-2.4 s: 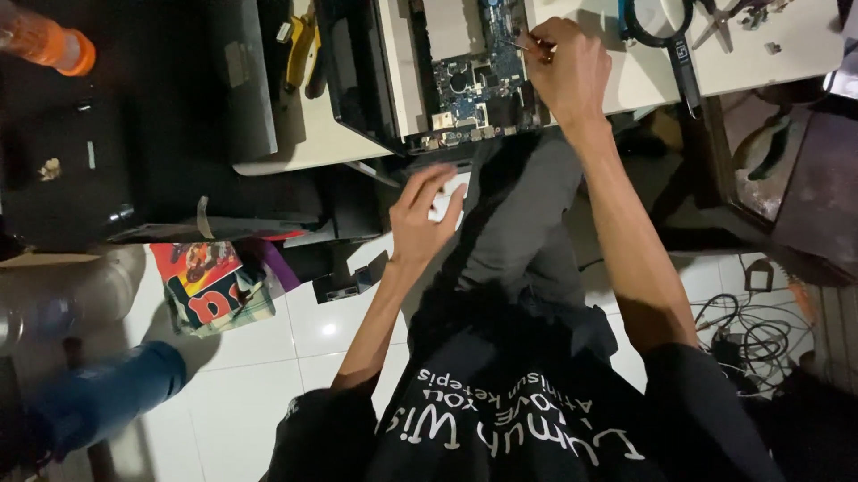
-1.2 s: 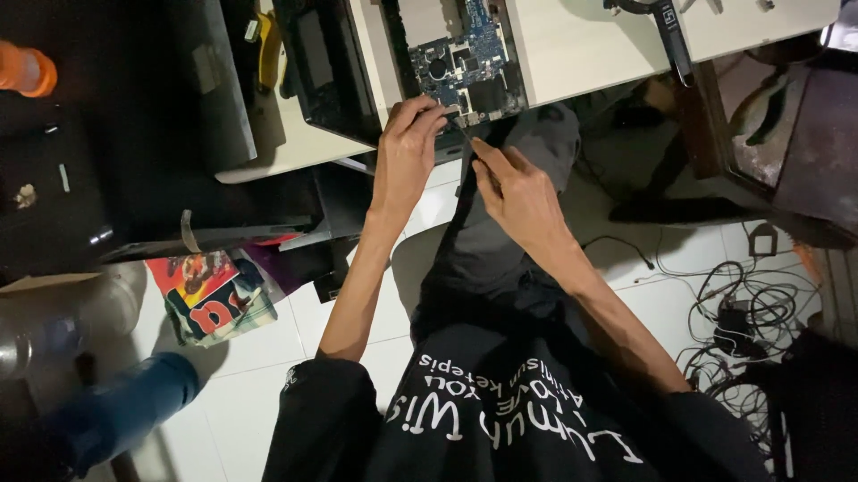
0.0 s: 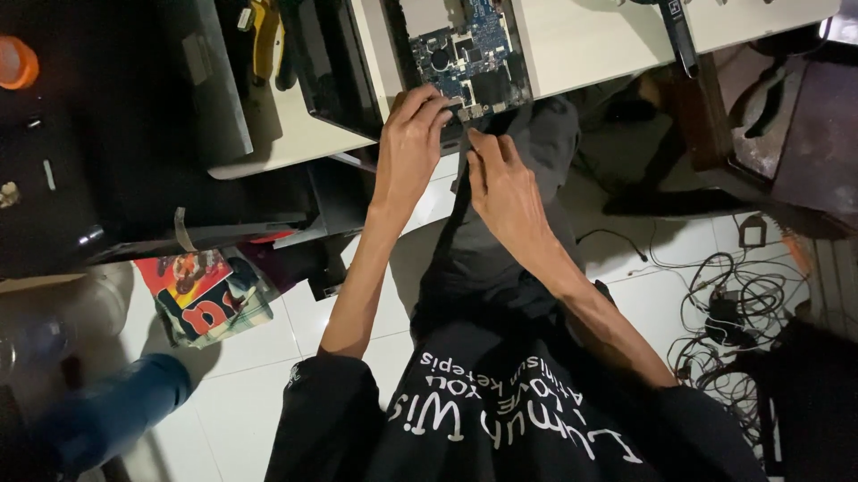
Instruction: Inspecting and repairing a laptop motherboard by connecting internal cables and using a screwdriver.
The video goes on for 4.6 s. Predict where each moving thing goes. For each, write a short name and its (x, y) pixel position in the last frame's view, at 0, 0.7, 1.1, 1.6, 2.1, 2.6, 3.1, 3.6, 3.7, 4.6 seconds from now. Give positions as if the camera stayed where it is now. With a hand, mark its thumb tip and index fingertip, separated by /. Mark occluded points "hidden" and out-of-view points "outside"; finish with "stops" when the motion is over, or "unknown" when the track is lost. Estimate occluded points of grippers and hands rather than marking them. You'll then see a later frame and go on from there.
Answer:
right hand: (473, 158)/(470, 133) (480, 156)/(476, 130) (476, 153)/(471, 134) (487, 146)/(476, 126) (477, 150)/(471, 131) (466, 157)/(463, 131) (473, 155)/(468, 130) (483, 143)/(475, 127) (487, 145)/(479, 127) (492, 139)/(486, 122)

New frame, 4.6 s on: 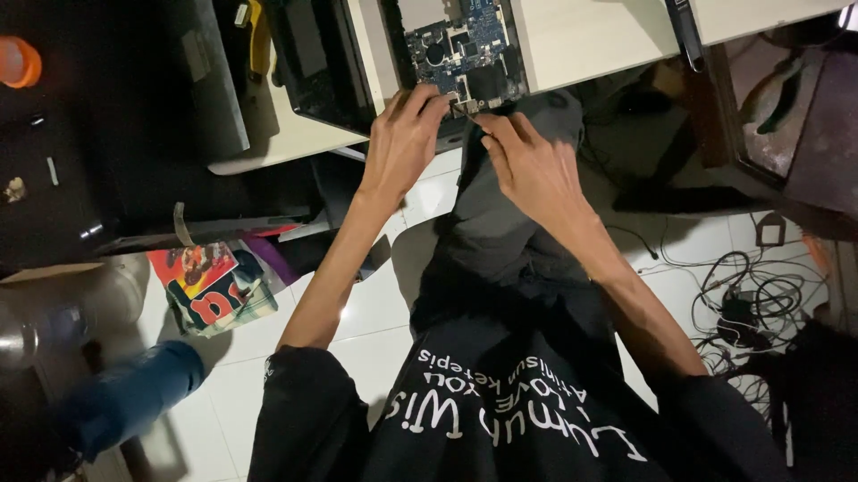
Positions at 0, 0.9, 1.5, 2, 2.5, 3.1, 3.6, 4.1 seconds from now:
right hand: (492, 134)/(485, 117) (491, 142)/(487, 125) (473, 157)/(470, 130) (497, 139)/(489, 124) (480, 151)/(478, 128) (490, 153)/(481, 122) (489, 145)/(484, 124) (474, 107)/(477, 99)

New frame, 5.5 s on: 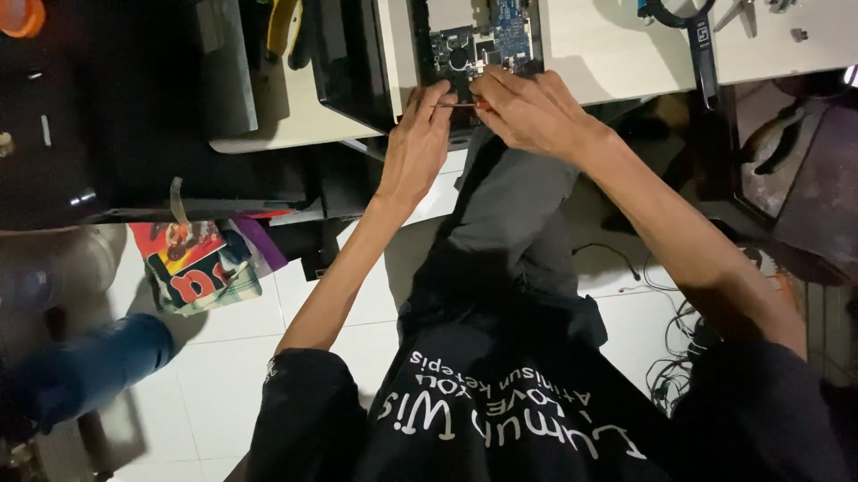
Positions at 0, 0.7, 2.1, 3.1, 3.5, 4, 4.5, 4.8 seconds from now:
small orange-handled screwdriver: (477, 104) (473, 99) (511, 71) (484, 107) (469, 109) (465, 100) stops
left hand: (444, 117)/(450, 98) (441, 117)/(446, 92) (449, 118)/(441, 111) (442, 120)/(442, 105) (432, 127)/(442, 102) (431, 122)/(433, 99) stops
right hand: (482, 99)/(483, 87) (481, 97)/(478, 88) (501, 97)/(507, 84) (477, 112)/(471, 102) (478, 99)/(475, 91) (473, 110)/(467, 96) (470, 101)/(469, 92) (469, 116)/(464, 99)

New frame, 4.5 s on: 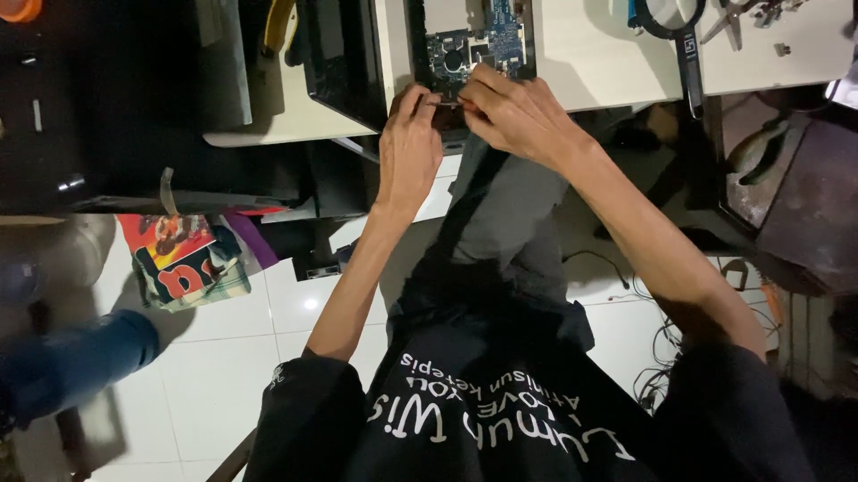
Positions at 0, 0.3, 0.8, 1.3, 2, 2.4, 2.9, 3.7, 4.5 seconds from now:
small orange-handled screwdriver: (464, 103) (466, 103) (464, 101) (461, 101) (465, 101) (464, 103) (504, 65) (498, 107) (494, 111)
left hand: (423, 128)/(435, 99) (426, 126)/(433, 101) (425, 132)/(432, 103) (421, 130)/(432, 94) (427, 126)/(438, 103) (428, 124)/(438, 105) (441, 122)/(437, 103) (450, 128)/(444, 110) (451, 141)/(444, 109)
right hand: (472, 104)/(472, 95) (471, 119)/(467, 101) (470, 100)/(473, 91) (465, 103)/(469, 96) (471, 103)/(474, 95) (470, 103)/(473, 96) (494, 82)/(498, 58) (515, 104)/(508, 100) (513, 104)/(505, 101)

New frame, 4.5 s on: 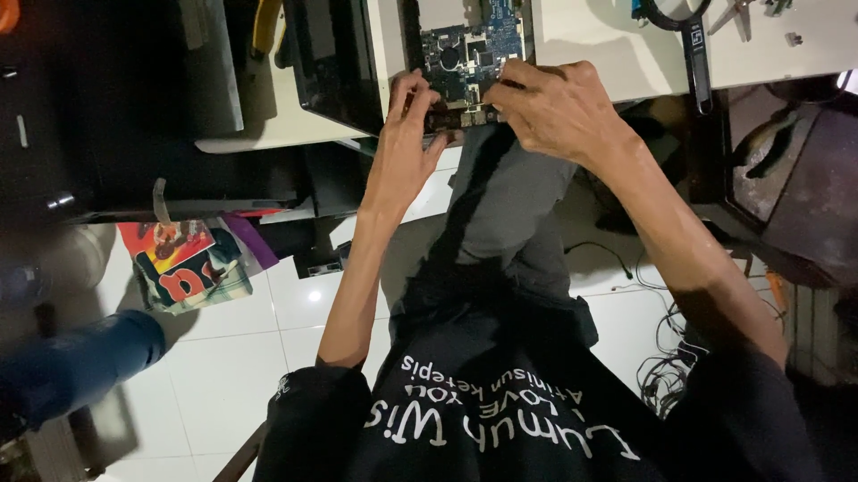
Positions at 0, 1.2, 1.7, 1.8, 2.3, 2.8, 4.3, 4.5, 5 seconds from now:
small orange-handled screwdriver: (488, 106) hidden hidden hidden hidden hidden (508, 107) stops
left hand: (446, 137)/(437, 105) (446, 138)/(442, 103) (445, 139)/(442, 104) (444, 138)/(441, 103) (443, 138)/(439, 103) (440, 136)/(441, 102) (447, 109)/(439, 94) (443, 109)/(440, 97) (443, 129)/(441, 124)
right hand: (508, 99)/(499, 95) (470, 128)/(502, 91) (470, 126)/(504, 93) (470, 126)/(504, 90) (469, 127)/(503, 92) (468, 128)/(503, 94) (492, 127)/(508, 96) stops

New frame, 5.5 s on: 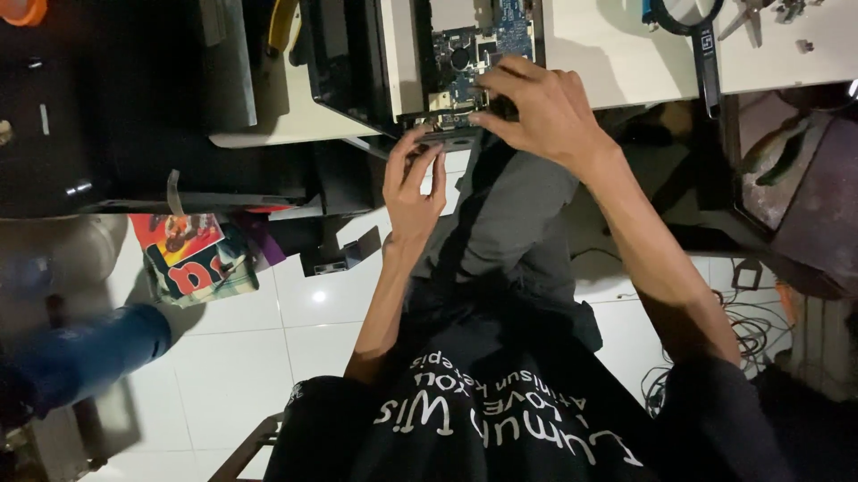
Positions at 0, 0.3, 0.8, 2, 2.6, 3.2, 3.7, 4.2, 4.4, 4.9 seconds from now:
small orange-handled screwdriver: (483, 88) (460, 109) (456, 112) (437, 88) (428, 93) hidden hidden hidden hidden hidden
left hand: (441, 155)/(441, 142) (448, 165)/(447, 150) (465, 162)/(457, 156) (447, 125)/(459, 131) (451, 132)/(455, 132) (448, 124)/(460, 131) (448, 128)/(457, 142) (448, 134)/(456, 143) (432, 135)/(437, 134) (404, 118)/(403, 140)
right hand: (480, 116)/(486, 85) (468, 105)/(474, 98) (464, 103)/(465, 96) (456, 95)/(456, 85) (442, 91)/(455, 79) (448, 104)/(443, 94) (447, 106)/(445, 71) outside outside (596, 8)/outside

